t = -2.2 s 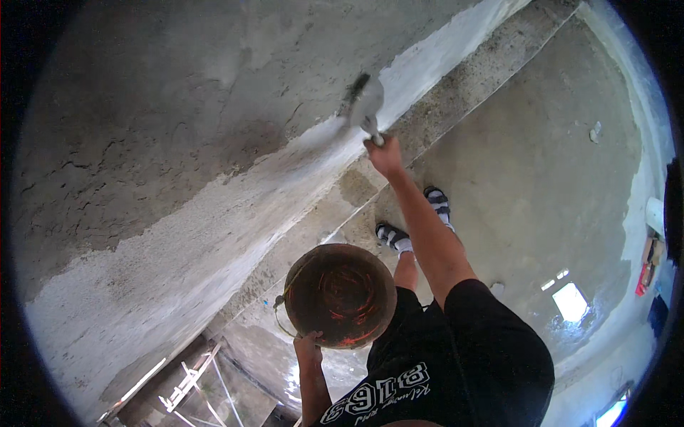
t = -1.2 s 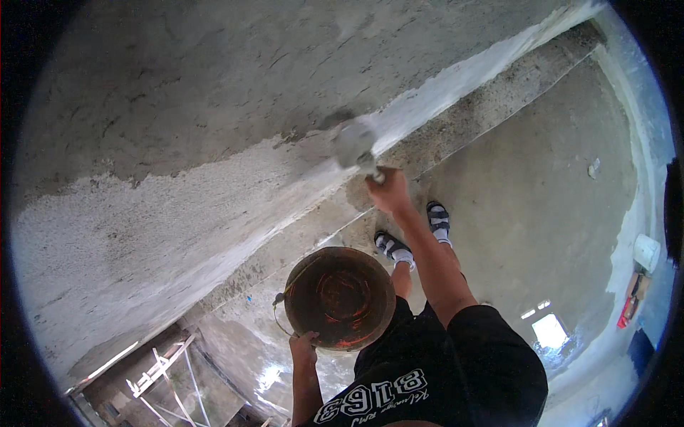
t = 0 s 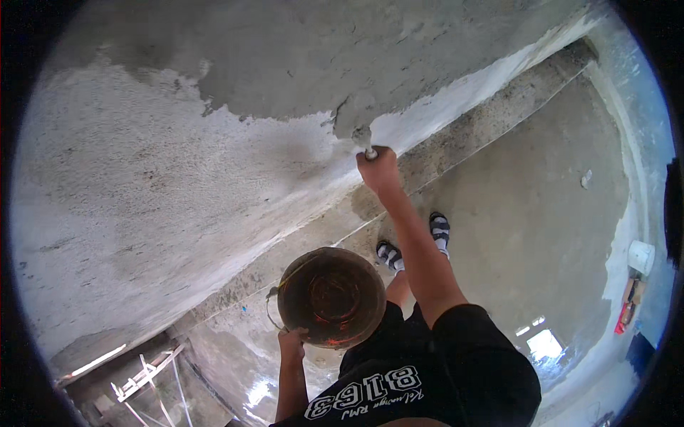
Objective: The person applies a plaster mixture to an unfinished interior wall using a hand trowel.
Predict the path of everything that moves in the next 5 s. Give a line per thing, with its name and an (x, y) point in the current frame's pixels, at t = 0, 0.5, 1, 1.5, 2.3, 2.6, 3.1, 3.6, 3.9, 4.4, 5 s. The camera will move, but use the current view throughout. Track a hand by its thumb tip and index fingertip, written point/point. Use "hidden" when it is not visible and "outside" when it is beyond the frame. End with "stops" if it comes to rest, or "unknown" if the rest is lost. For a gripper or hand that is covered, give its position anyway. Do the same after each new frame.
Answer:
plaster-coated orange bucket: (331, 298) (338, 289) (405, 282) (419, 266) (432, 272) (442, 270) (453, 250) (462, 233) (467, 227) (449, 221) (468, 257)
hand trowel: (356, 121) (488, 252) (537, 232) (488, 255) (484, 289) (490, 287) (508, 286) (525, 284) (535, 282) (568, 241) (533, 243)
left hand: (304, 329)/(300, 323) (316, 328)/(309, 321) (366, 310)/(362, 303) (377, 295)/(372, 288) (382, 292)/(377, 287) (389, 284)/(383, 279) (400, 257)/(395, 255) (411, 233)/(404, 232) (416, 224)/(409, 226) (399, 239)/(396, 241) (431, 267)/(421, 262)
right hand: (364, 155)/(368, 155) (487, 276)/(491, 279) (531, 262)/(532, 264) (518, 286)/(518, 265) (524, 299)/(514, 289) (531, 300)/(523, 292) (539, 312)/(536, 302) (555, 309)/(549, 300) (560, 311)/(555, 301) (567, 292)/(572, 278) (566, 239)/(561, 225)

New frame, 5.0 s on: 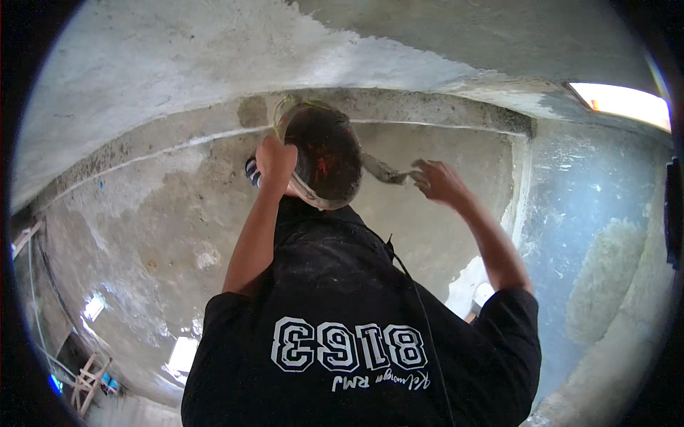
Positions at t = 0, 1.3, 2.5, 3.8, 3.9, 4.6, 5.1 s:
plaster-coated orange bucket: (321, 155) (319, 177) (291, 114) (254, 148) (247, 155) (232, 210) (230, 202)
hand trowel: (384, 172) (341, 203) (426, 152) (370, 93) (352, 89) (312, 32) (321, 36)
left hand: (285, 147)/(278, 142) (296, 149)/(291, 145) (249, 124)/(240, 124) (216, 170)/(209, 169) (211, 179)/(205, 180) (207, 235)/(202, 239) (203, 224)/(198, 227)
right hand: (417, 182)/(417, 169) (383, 212)/(368, 204) (402, 199)/(398, 192) (348, 142)/(349, 137) (343, 126)/(345, 119) (320, 50)/(329, 50) (323, 54)/(331, 56)

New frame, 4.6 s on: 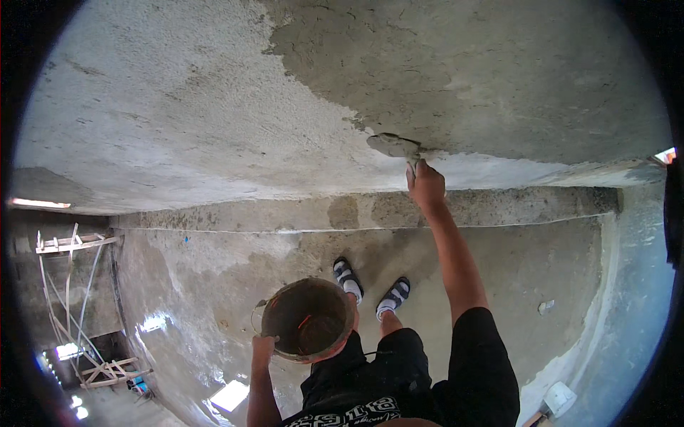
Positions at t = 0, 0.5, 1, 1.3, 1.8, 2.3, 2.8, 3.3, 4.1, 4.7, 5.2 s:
hand trowel: (397, 147) (407, 152) (413, 167) (413, 157) (399, 153) (407, 164) (405, 166) (406, 153) (416, 186) (365, 174) (415, 164)
left hand: (279, 338)/(274, 339) (277, 331)/(272, 330) (275, 332)/(270, 331) (275, 335)/(269, 333) (273, 334)/(268, 333) (275, 336)/(270, 334) (272, 336)/(268, 336) (272, 332)/(269, 331) (273, 330)/(268, 330) (273, 327)/(268, 324) (271, 325)/(267, 323)
right hand: (406, 171)/(416, 170) (410, 176)/(419, 178) (412, 187)/(420, 193) (414, 174)/(422, 179) (405, 176)/(415, 176) (402, 185)/(412, 187) (402, 185)/(410, 190) (406, 175)/(416, 181) (415, 203)/(422, 205) (381, 195)/(392, 192) (416, 183)/(426, 188)

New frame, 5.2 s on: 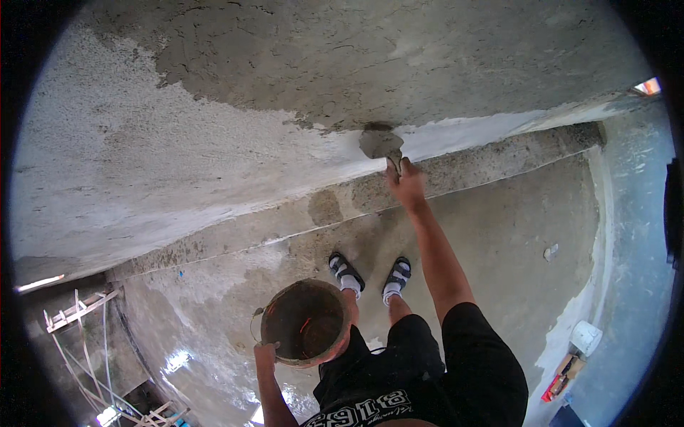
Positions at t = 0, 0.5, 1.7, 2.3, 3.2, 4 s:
plaster-coated orange bucket: (306, 322) (304, 321) (298, 314) (301, 315) (304, 318) (312, 276)
hand trowel: (383, 145) (390, 155) (385, 150) (368, 143) (368, 145) hidden
left hand: (280, 344)/(276, 342) (276, 342)/(273, 339) (269, 331)/(265, 333) (269, 330)/(266, 328) (275, 334)/(271, 333) (278, 302)/(278, 311)
right hand: (388, 165)/(400, 167) (388, 174)/(399, 174) (388, 170)/(400, 173) (372, 167)/(381, 166) (374, 169)/(385, 169) (468, 349)/(471, 344)

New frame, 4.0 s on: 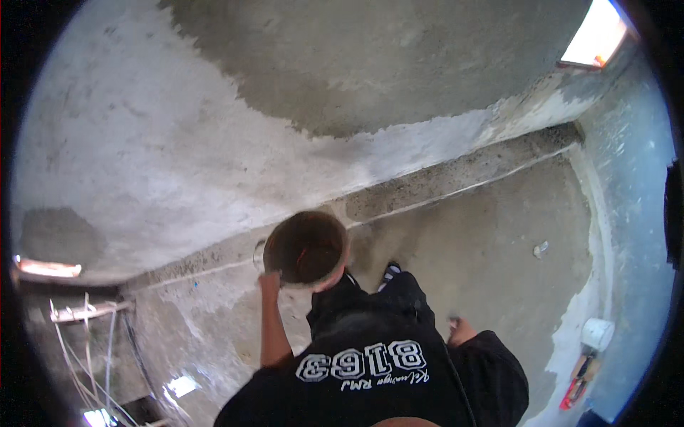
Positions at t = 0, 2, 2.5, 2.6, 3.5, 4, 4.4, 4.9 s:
plaster-coated orange bucket: (307, 251) (347, 249) (363, 260) (362, 261) (360, 271) stops
hand trowel: hidden (469, 271) (373, 260) (365, 257) (360, 282) (367, 259) (363, 286) (360, 284)
left hand: (279, 270)/(278, 279) (312, 265)/(305, 258) (334, 272)/(330, 257) (333, 274)/(329, 259) (327, 285)/(324, 271) (328, 284)/(324, 268) (329, 284)/(324, 266) (331, 278)/(329, 263)
right hand: (451, 325)/(454, 321) (475, 293)/(481, 288) (407, 264)/(397, 254) (396, 262)/(386, 255) (385, 285)/(388, 285) (392, 263)/(391, 260) (390, 276)/(391, 276) (387, 285)/(385, 281)

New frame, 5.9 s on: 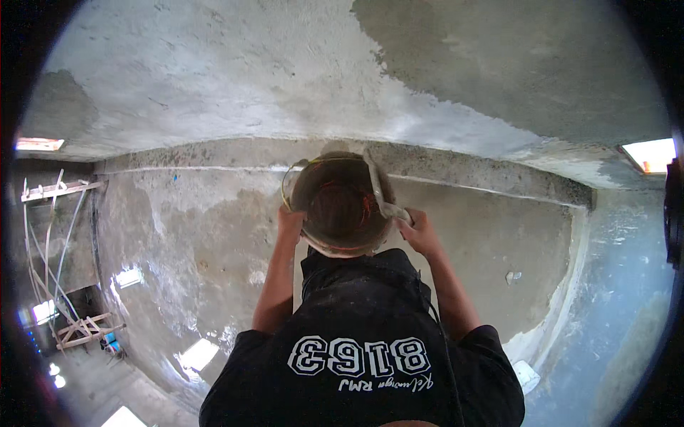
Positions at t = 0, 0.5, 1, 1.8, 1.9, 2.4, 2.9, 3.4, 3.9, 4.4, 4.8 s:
plaster-coated orange bucket: (342, 204) (324, 212) (309, 225) stops
hand trowel: (378, 189) (385, 134) (382, 92) (386, 110) (391, 111) (385, 101) (394, 97) (402, 94) (395, 92) (385, 108) (383, 93)
left hand: (305, 212)/(304, 200) (285, 227)/(280, 214) (273, 240)/(269, 225) (270, 240)/(267, 225) (270, 240)/(267, 226) (274, 239)/(271, 225) stops
right hand: (398, 222)/(403, 220) (388, 162)/(395, 163) (378, 111)/(382, 117) (382, 126)/(384, 134) (385, 129)/(387, 136) (384, 119)/(385, 126) (389, 113)/(391, 122) (397, 113)/(401, 120) (391, 109)/(393, 117) (382, 124)/(384, 132) (381, 112)/(382, 118)

